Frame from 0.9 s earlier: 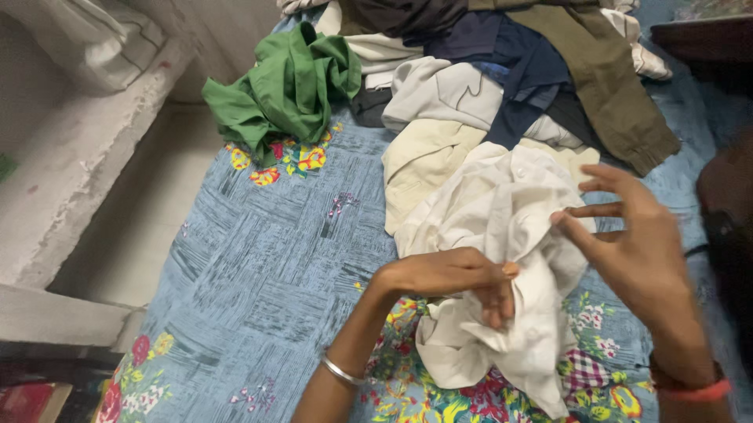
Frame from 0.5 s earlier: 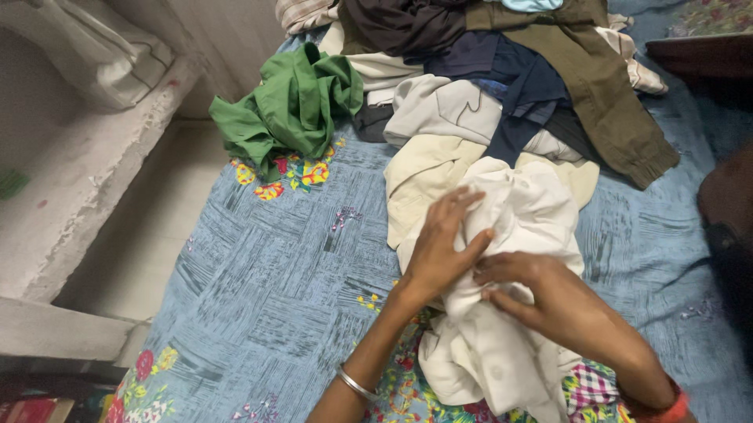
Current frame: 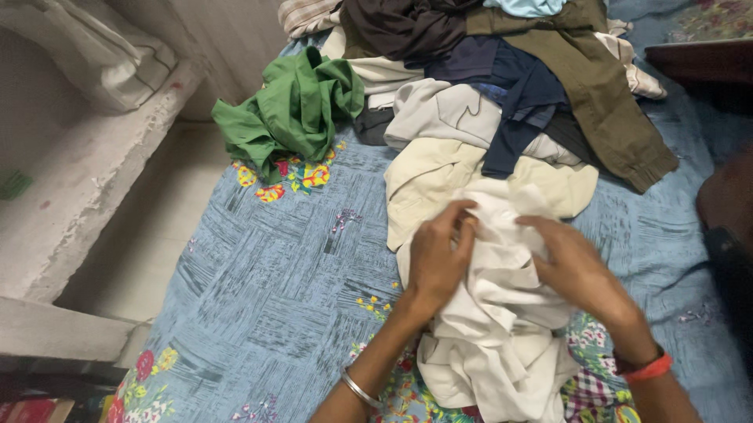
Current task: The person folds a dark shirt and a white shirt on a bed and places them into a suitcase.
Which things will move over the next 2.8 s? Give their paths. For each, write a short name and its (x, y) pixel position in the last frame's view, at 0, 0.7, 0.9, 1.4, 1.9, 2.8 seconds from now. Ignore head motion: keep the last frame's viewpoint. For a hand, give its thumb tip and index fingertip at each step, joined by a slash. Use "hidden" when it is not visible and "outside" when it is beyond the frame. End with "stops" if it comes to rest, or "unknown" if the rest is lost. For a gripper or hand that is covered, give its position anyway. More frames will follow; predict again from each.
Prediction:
left hand: (476, 228)/(478, 211) (454, 252)/(466, 210) (453, 249)/(468, 217) (453, 248)/(469, 220) (500, 237)/(508, 196) (443, 211)/(449, 193)
right hand: (530, 256)/(521, 220) (534, 227)/(551, 190) (540, 223)/(564, 197) (543, 222)/(558, 206) (514, 238)/(505, 212) (505, 271)/(519, 230)

